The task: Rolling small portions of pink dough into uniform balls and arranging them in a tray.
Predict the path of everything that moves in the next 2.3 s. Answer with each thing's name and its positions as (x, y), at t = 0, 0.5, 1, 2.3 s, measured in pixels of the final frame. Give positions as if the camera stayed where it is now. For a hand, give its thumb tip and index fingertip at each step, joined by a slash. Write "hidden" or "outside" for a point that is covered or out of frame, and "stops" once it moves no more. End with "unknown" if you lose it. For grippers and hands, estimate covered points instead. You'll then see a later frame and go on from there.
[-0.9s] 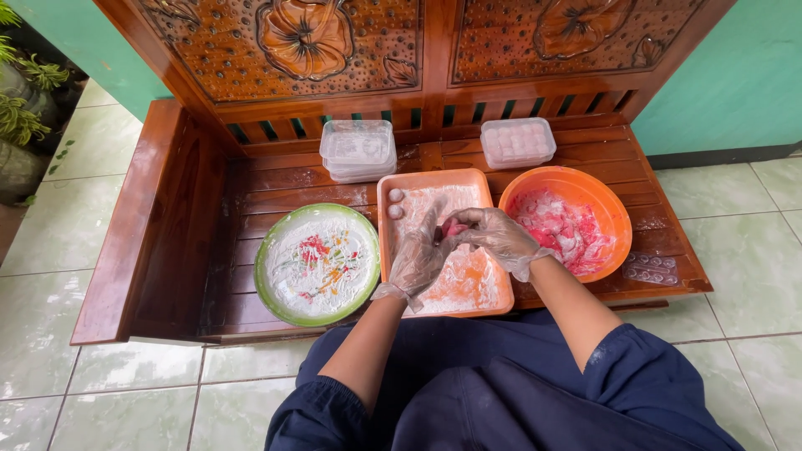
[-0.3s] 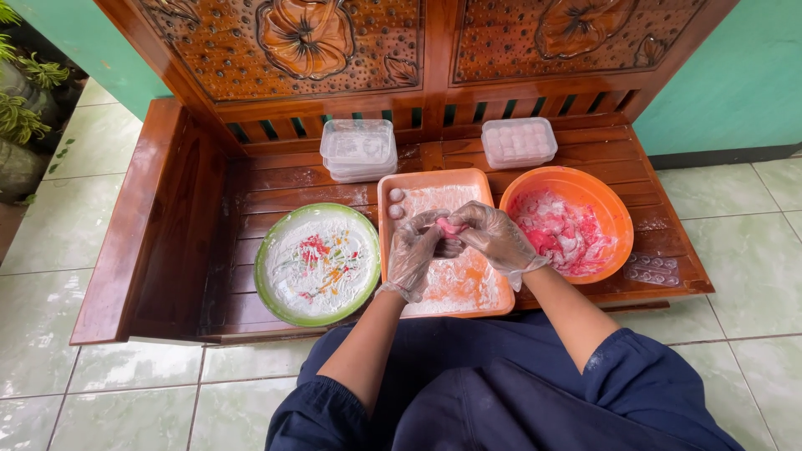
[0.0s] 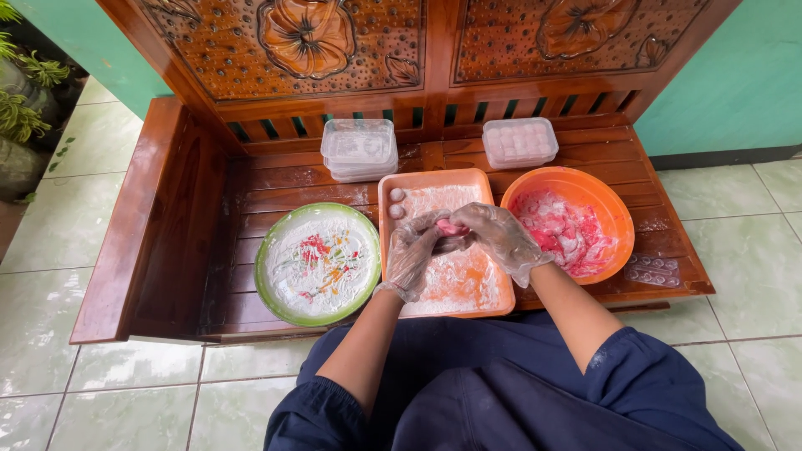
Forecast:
small piece of pink dough: (450, 227) (456, 218) (432, 215) (443, 215)
left hand: (447, 222)/(452, 213) (455, 222)/(446, 216) (447, 215)/(440, 216) (436, 211)/(450, 215)
right hand: (462, 209)/(448, 222) (450, 227)/(458, 199) (442, 223)/(443, 211) (443, 217)/(446, 218)

